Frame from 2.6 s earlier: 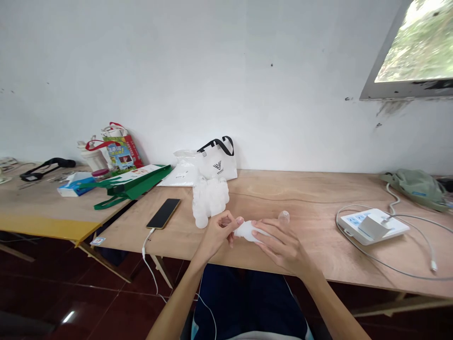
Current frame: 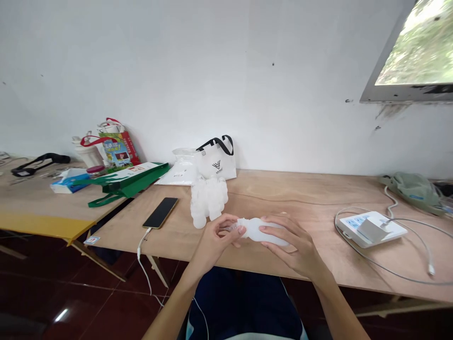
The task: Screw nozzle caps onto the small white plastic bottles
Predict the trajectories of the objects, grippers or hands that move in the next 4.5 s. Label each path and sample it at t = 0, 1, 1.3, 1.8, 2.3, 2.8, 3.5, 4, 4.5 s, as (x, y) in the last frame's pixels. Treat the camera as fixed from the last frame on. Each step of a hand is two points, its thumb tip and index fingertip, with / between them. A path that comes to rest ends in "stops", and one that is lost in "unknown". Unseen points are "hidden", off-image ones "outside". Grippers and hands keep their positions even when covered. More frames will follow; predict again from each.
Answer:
small white plastic bottle: (266, 232) (263, 231) (262, 231) (261, 232) (254, 229) (256, 227) (256, 226) (255, 227) (262, 223)
white nozzle cap: (241, 227) (241, 224) (242, 224) (241, 223) (243, 223) (257, 217) (258, 216) (257, 216) (250, 213)
clear plastic cover cap: (284, 219) (284, 219) (284, 219) (284, 219) (284, 219) (284, 219) (272, 214) (226, 209) (226, 211)
left hand: (245, 228)/(244, 226) (244, 227)/(243, 216) (244, 228)/(241, 213) (245, 228)/(240, 213) (251, 230)/(242, 207) (249, 231)/(244, 213) (256, 232)/(254, 214) (227, 211)/(223, 203) (227, 210)/(226, 203)
right hand: (266, 241)/(259, 231) (259, 231)/(255, 221) (259, 230)/(254, 222) (259, 230)/(253, 222) (250, 237)/(251, 227) unknown

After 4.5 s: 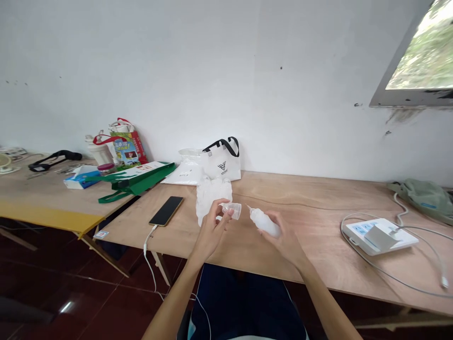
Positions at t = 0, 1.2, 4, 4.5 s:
small white plastic bottle: (268, 225) (268, 239) (195, 207) (196, 205)
white nozzle cap: (255, 214) (251, 230) hidden hidden
clear plastic cover cap: (232, 211) (244, 227) (194, 196) (195, 195)
left hand: (233, 210)/(232, 203) (255, 229)/(251, 226) (210, 218)/(187, 190) (212, 216)/(194, 192)
right hand: (261, 230)/(264, 218) (262, 247)/(260, 225) (271, 230)/(266, 222) (262, 233)/(257, 228)

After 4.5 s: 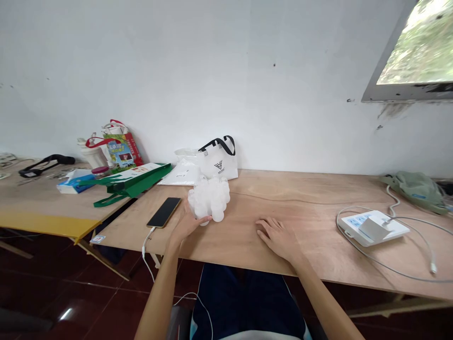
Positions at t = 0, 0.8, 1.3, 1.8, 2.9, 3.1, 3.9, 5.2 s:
left hand: (210, 216)/(191, 192) (244, 237)/(251, 233) (249, 234)/(253, 228) stops

